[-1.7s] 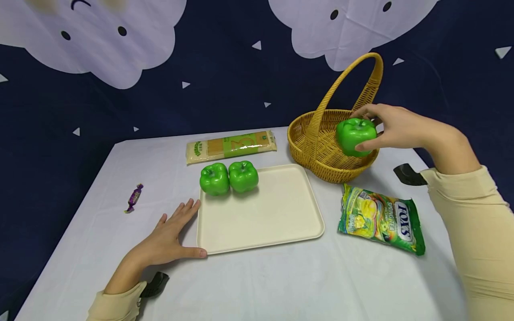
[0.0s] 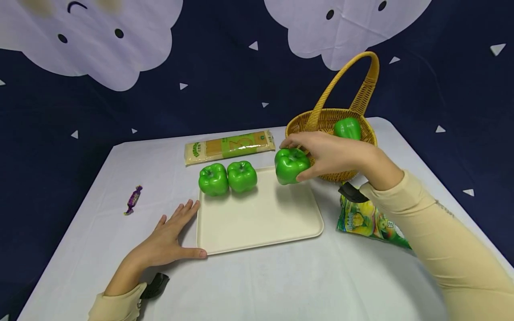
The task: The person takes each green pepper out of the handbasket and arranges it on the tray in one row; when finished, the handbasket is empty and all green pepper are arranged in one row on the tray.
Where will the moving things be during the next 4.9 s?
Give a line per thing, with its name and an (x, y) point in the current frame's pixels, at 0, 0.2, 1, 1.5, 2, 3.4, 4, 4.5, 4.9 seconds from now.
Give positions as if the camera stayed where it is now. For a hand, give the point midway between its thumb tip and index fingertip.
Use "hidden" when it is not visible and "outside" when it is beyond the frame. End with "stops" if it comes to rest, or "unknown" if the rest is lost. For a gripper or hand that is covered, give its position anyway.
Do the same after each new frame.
green bell pepper: (292, 166) (285, 167) (272, 170) stops
right hand: (290, 164) (284, 165) (270, 168) (267, 170) (266, 171) (283, 159) (322, 143) (345, 123) (347, 120)

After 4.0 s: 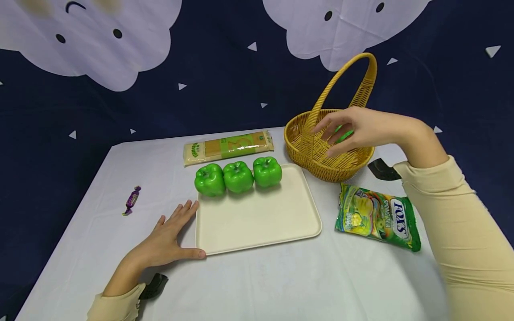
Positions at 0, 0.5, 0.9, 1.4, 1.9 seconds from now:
right hand: (321, 144) (343, 124) (346, 121) (340, 121) (336, 125)

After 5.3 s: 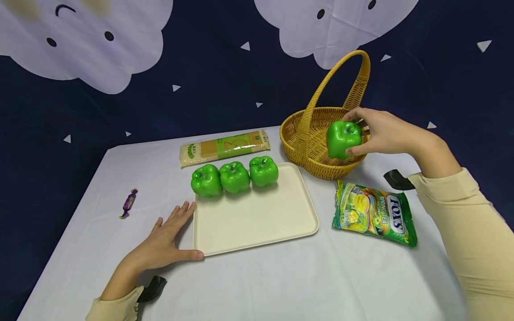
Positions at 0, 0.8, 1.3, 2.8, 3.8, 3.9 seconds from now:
green bell pepper: (345, 140) (323, 160) (306, 173) (290, 172) stops
right hand: (346, 138) (326, 160) (309, 173) (292, 171) (291, 168) (290, 167)

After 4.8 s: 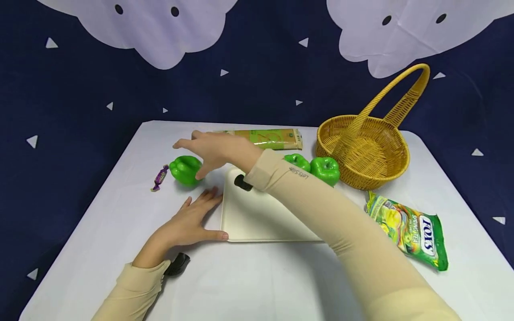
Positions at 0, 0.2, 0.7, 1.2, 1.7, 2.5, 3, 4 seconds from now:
green bell pepper: (186, 170) (186, 170) (195, 177) (198, 168) (203, 159) (219, 160) (234, 161) (241, 170)

